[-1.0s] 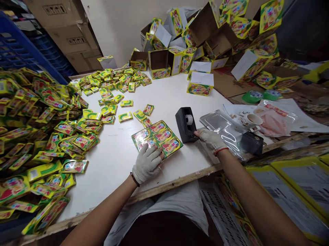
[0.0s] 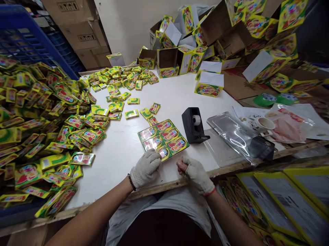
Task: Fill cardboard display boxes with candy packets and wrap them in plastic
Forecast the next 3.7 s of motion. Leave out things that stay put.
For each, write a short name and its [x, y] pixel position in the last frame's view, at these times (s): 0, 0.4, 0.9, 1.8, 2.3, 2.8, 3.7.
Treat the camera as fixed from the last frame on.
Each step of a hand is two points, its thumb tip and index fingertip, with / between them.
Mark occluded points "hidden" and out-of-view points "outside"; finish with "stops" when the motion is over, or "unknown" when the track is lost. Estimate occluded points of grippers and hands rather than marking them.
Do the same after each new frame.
left hand: [156, 164]/[163, 165] [161, 165]/[166, 161] [163, 157]/[162, 155] [149, 157]/[155, 156] [150, 158]/[155, 158] [148, 159]/[155, 159] [159, 154]/[159, 154]
right hand: [177, 160]/[180, 167] [166, 162]/[169, 169] [173, 148]/[173, 149] [206, 134]/[203, 134] [207, 138]/[207, 141] [193, 148]/[197, 155] [160, 160]/[162, 162]

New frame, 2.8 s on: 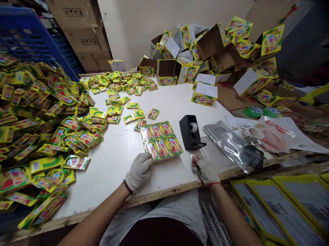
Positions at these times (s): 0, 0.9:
left hand: [147, 164]/[153, 164] [157, 159]/[157, 159]
right hand: [190, 153]/[194, 161] [159, 166]/[160, 168]

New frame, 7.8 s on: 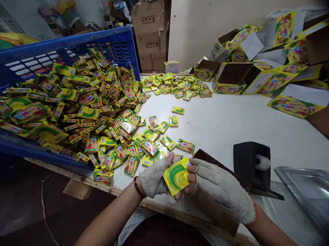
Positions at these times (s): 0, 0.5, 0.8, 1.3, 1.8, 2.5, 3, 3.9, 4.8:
stack of yellow-green candy packets: [178, 176] [179, 175] [182, 178] [184, 183] [200, 172] [197, 169] [223, 169] [162, 195] [167, 191]
right hand: [197, 179]/[188, 178] [191, 173]/[181, 171] [195, 181]/[183, 173] [198, 180]/[187, 170] [202, 171]/[199, 172] [204, 171]/[202, 170] [229, 168]/[219, 158] [172, 206]/[160, 185] [166, 209]/[172, 176]

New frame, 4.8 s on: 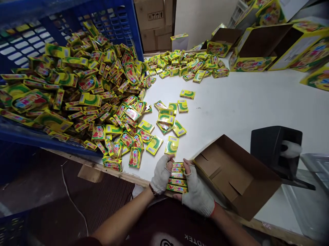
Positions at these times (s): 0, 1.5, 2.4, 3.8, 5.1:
stack of yellow-green candy packets: [177, 178] [208, 181] [211, 184] [210, 188] [205, 190]
left hand: [170, 161]/[172, 156] [195, 174]/[184, 157] [190, 184]/[187, 164] [193, 168]/[201, 154] [190, 145]/[193, 139]
right hand: [176, 194]/[182, 164] [214, 168]/[209, 157] [215, 190]/[208, 178] [215, 193]/[206, 179] [215, 152]/[208, 137]

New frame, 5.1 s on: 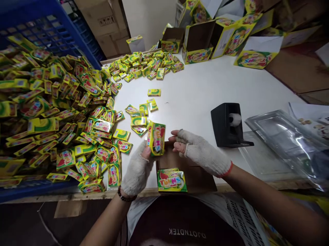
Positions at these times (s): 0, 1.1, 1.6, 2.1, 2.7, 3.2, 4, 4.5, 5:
open brown cardboard display box: [185, 168] [181, 165] [180, 165] [177, 160] stops
stack of yellow-green candy packets: [172, 180] [174, 181] [173, 182] [170, 181] [166, 176] stops
small stack of yellow-green candy packets: [156, 138] [201, 175] [190, 178] [189, 178] [191, 176] stops
stack of yellow-green candy packets: hidden hidden hidden hidden hidden [152, 127] [153, 137] [150, 129] [148, 124]
left hand: [150, 144]/[157, 136] [178, 198]/[172, 176] [178, 202]/[172, 176] [183, 200]/[181, 171] [149, 155]/[145, 145] [146, 147]/[141, 142] [143, 132]/[145, 137] [140, 128]/[142, 125] [138, 133]/[130, 121]
right hand: [174, 142]/[170, 130] [195, 170]/[195, 172] [194, 180]/[182, 171] [191, 181]/[177, 168] [163, 129]/[162, 131] [158, 130]/[154, 125] [159, 134]/[154, 136] [160, 133]/[151, 129] [155, 128]/[151, 127]

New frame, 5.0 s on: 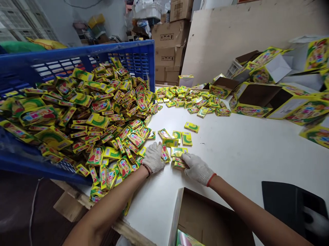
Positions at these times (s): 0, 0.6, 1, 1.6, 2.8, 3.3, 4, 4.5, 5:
open brown cardboard display box: [212, 222] [212, 222] [212, 222] [212, 222] [212, 222] [212, 222] [212, 222] [212, 222] [211, 244]
stack of yellow-green candy packets: [179, 158] [192, 174] [184, 166] [197, 159] [191, 160] [201, 227] [192, 224] [198, 228] [198, 228]
small stack of yellow-green candy packets: hidden hidden hidden hidden hidden hidden hidden [232, 210] [228, 225]
left hand: [164, 162]/[161, 145] [175, 160]/[179, 151] [173, 142]/[174, 140] [175, 151]/[176, 152] [178, 145]/[179, 142] outside [152, 170]/[157, 164] [210, 189]/[210, 183] [201, 229]/[197, 221]
right hand: [186, 168]/[181, 163] [198, 180]/[189, 168] [185, 172]/[180, 159] [203, 153]/[190, 154] [191, 169]/[193, 153] [201, 230]/[198, 218] [193, 231]/[190, 220] [229, 209]/[222, 188] [235, 229]/[223, 209]

